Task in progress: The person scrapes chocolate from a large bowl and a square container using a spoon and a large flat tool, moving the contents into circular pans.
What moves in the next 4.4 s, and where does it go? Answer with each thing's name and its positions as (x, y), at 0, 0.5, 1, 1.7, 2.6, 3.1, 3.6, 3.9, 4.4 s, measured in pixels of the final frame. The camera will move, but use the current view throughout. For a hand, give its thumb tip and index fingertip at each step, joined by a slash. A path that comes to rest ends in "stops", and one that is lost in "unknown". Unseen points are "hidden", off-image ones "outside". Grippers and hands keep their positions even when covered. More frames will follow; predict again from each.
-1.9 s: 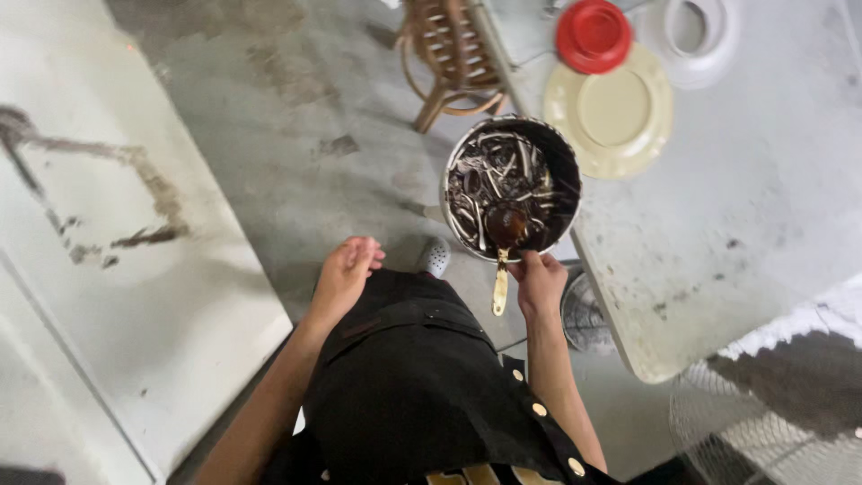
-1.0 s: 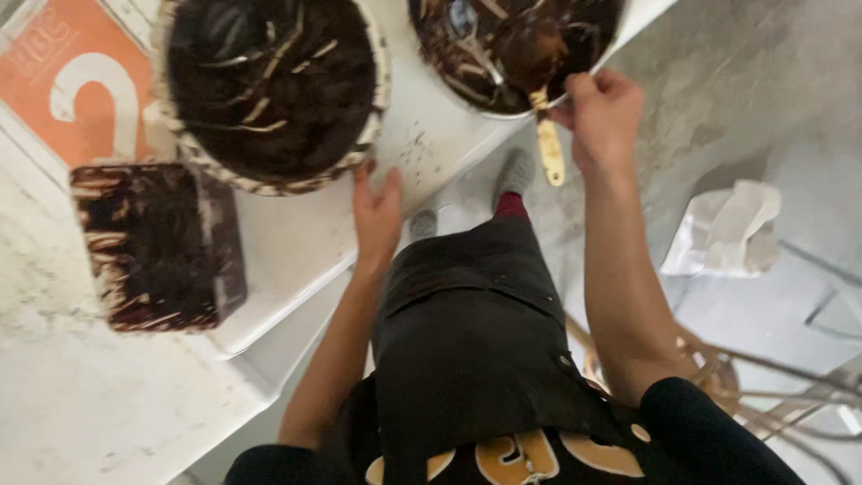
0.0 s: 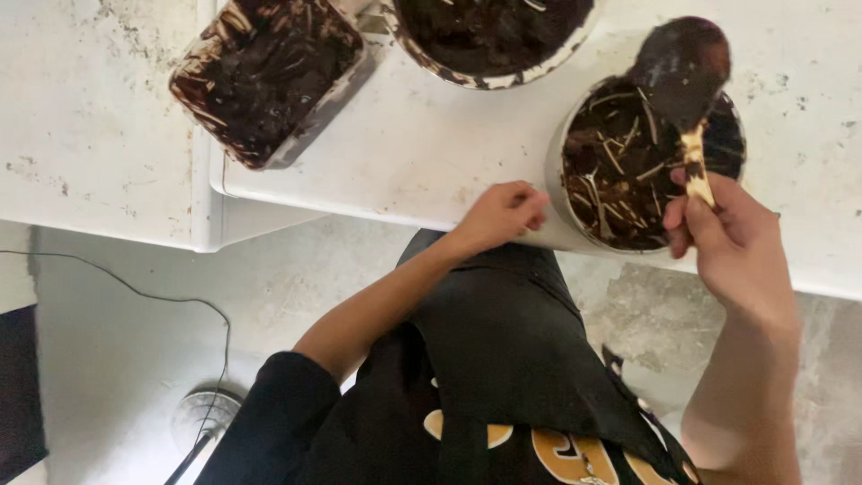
cream plastic serving spoon: (688, 108) hidden hidden (590, 107) (560, 54) outside (389, 110) (397, 103) (405, 102)
large cream mixing bowl: (493, 24) (528, 10) (556, 23) (553, 49) (578, 33) (556, 59) stops
rectangular plastic container: (273, 74) (273, 74) (273, 74) (273, 74) (273, 74) (273, 74) (339, 76) (345, 76) (356, 75)
left hand: (544, 199)/(540, 212) (476, 76)/(477, 78) (499, 96)/(468, 48) (489, 105)/(485, 110) (509, 111)/(501, 98) (407, 151)/(407, 129) (274, 139)/(261, 108) (269, 127)/(264, 89) (270, 123)/(266, 86)
right hand: (690, 194)/(673, 177) (636, 1)/outside outside (612, 119)/(601, 114) (595, 96)/(581, 99) (670, 58)/(663, 63) (438, 161)/(440, 158) (417, 152)/(432, 170) (422, 138)/(434, 161)

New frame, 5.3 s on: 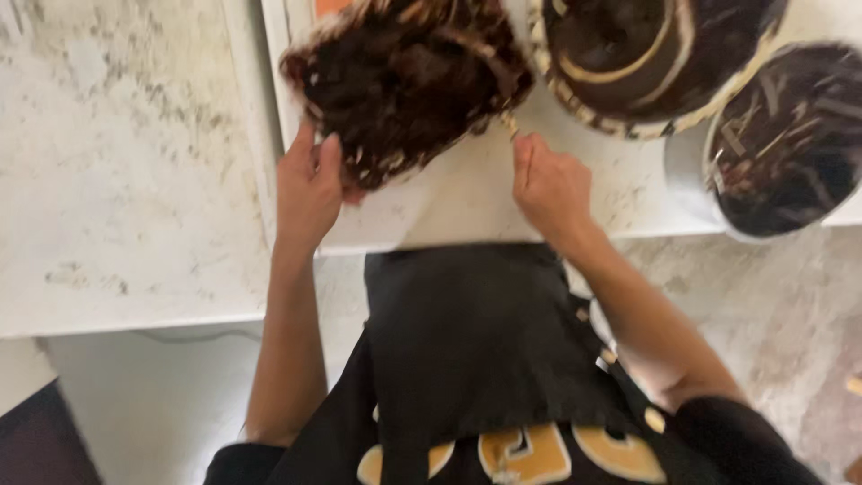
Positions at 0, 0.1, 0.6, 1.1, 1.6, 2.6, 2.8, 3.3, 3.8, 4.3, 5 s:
cream plastic serving spoon: (493, 92) (504, 84) (775, 20) (699, 20) outside (672, 55) (744, 2) (754, 12) (663, 6) outside (551, 76)
large cream mixing bowl: (657, 47) (657, 47) (657, 47) outside outside outside (738, 1) outside outside (764, 35) (764, 35)
rectangular plastic container: (407, 81) (411, 77) (453, 24) stops
left hand: (338, 135)/(322, 96) (335, 134)/(328, 101) (338, 136)/(346, 141) (606, 56)/(615, 48) (624, 66)/(622, 50) (621, 71)/(615, 39) (623, 73)/(615, 43) (622, 72)/(616, 41) (639, 76)/(633, 53) (645, 74)/(632, 67) (462, 158)/(474, 176)
right hand: (521, 143)/(522, 154) (526, 134)/(527, 156) (755, 58)/(758, 53) (739, 85)/(730, 61) (786, 5)/outside (730, 72)/(743, 65) (798, 18)/(790, 13) (781, 60)/(781, 61) (699, 19)/(674, 46) outside/(850, 25) (570, 135)/(584, 141)

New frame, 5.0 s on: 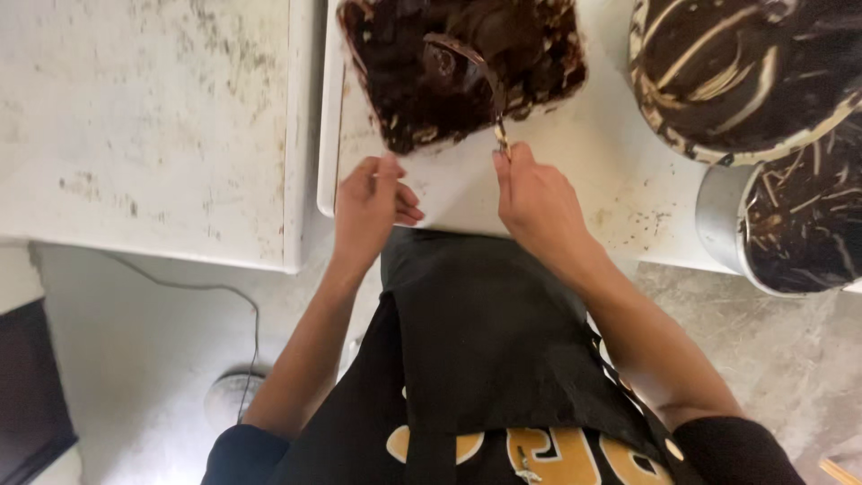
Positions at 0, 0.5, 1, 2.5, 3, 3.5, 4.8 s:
cream plastic serving spoon: (490, 92) (512, 101) (455, 119) (380, 80) (378, 72) (343, 82) (371, 69)
metal spoon: hidden hidden hidden hidden (433, 100) (459, 62) (399, 100)
left hand: (394, 157)/(408, 177) (411, 167)/(417, 194) (458, 159)/(479, 168) (312, 84)/(315, 89) (234, 17)/(287, 79) (143, 16)/(209, 84) (164, 20)/(235, 94)
right hand: (501, 153)/(517, 162) (507, 155)/(519, 169) (454, 183)/(430, 216) (773, 184)/(767, 168) (453, 132)/(453, 110) (483, 121)/(481, 106) (441, 151)/(432, 130)

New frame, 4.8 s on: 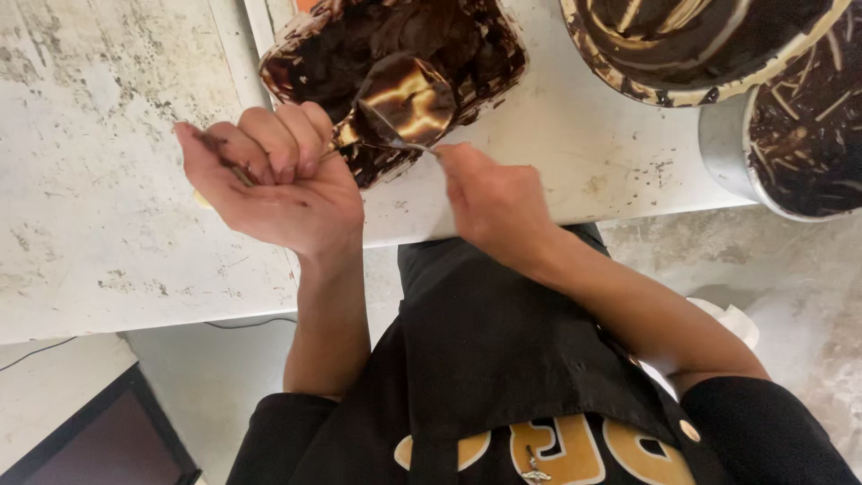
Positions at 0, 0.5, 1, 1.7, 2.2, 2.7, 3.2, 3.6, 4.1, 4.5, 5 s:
cream plastic serving spoon: (370, 119) (372, 139) (359, 121) (367, 128) (362, 125) (362, 120) (347, 134) (347, 134) (435, 174) (414, 167) (413, 155)
metal spoon: (404, 141) (427, 90) (502, 80) (443, 125) (440, 109) (438, 137) (493, 87) (503, 73) (467, 137) (491, 74) (474, 119)
left hand: (173, 141)/(252, 183) (193, 140)/(265, 188) (188, 157)/(261, 194) (197, 156)/(268, 192) (188, 155)/(267, 196) (197, 164)/(269, 200) (174, 176)/(249, 211) (184, 193)/(257, 225) (498, 289)/(452, 282) (484, 302)/(428, 297) (484, 279)/(431, 279)
right hand: (461, 171)/(447, 153) (461, 135)/(463, 138) (544, 122)/(546, 118) (488, 146)/(492, 142) (470, 150)/(474, 149) (480, 155)/(483, 151) (533, 135)/(538, 131) (542, 121)/(544, 115) (526, 133)/(530, 134) (535, 81)/(540, 78) (513, 131)/(520, 127)

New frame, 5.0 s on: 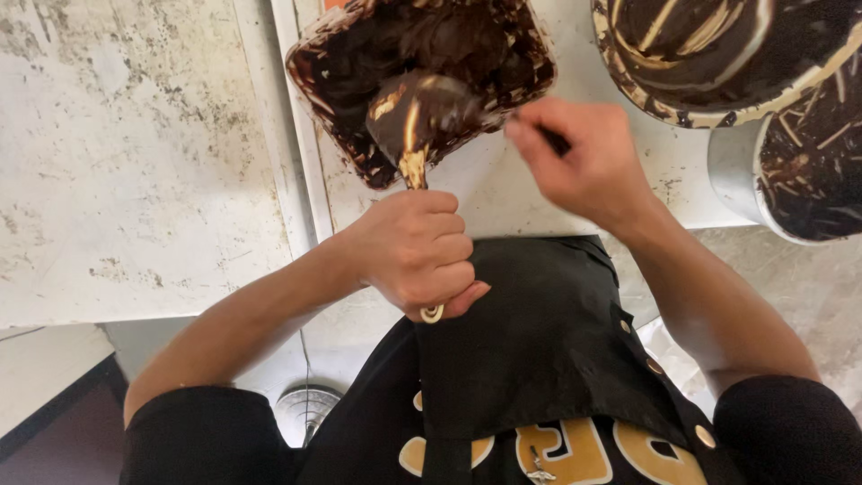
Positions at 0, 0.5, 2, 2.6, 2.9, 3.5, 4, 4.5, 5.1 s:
cream plastic serving spoon: (414, 148) (416, 162) (431, 167) (438, 165) (450, 182) (433, 167) (421, 153) (432, 141) (333, 129)
metal spoon: (474, 117) (508, 93) (485, 86) (468, 95) (452, 66) (482, 68) (496, 88) (460, 158) (616, 100)
left hand: (479, 275)/(426, 273) (482, 287)/(432, 284) (418, 316)/(419, 291) (421, 323)/(422, 295) (420, 332)/(421, 307) (427, 325)/(416, 299) (438, 303)/(420, 288) (439, 303)/(426, 282) (413, 265)/(373, 297)
right hand: (512, 131)/(518, 128) (547, 120)/(548, 121) (553, 92)/(555, 103) (542, 82)/(544, 94) (515, 59)/(521, 60) (533, 80)/(536, 88) (538, 119)/(539, 134) (529, 168)/(533, 166) (629, 150)/(620, 143)

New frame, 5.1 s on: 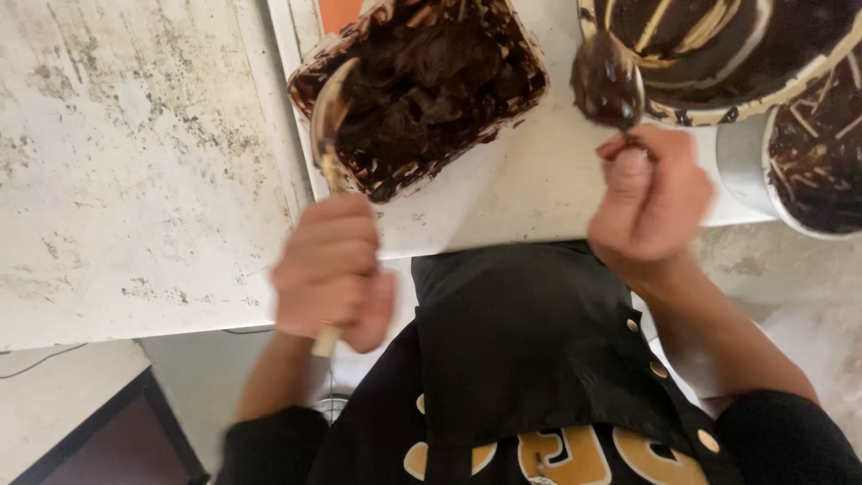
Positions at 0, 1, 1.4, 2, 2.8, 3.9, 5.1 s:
cream plastic serving spoon: (327, 148) (402, 132) (403, 133) (388, 151) (390, 152) (382, 148) (316, 168)
metal spoon: (613, 97) (443, 153) (439, 147) (449, 119) (448, 136) (419, 145) (495, 124)
left hand: (411, 274)/(374, 307) (265, 189)/(293, 234) (256, 191)/(287, 234) (292, 212)/(298, 254) (272, 177)/(294, 232) (239, 182)/(272, 234) (188, 218)/(221, 264)
right hand: (630, 146)/(620, 140) (481, 177)/(479, 181) (478, 178)/(481, 180) (476, 151)/(482, 155) (495, 163)/(507, 167) (453, 180)/(457, 180) (519, 147)/(523, 149)

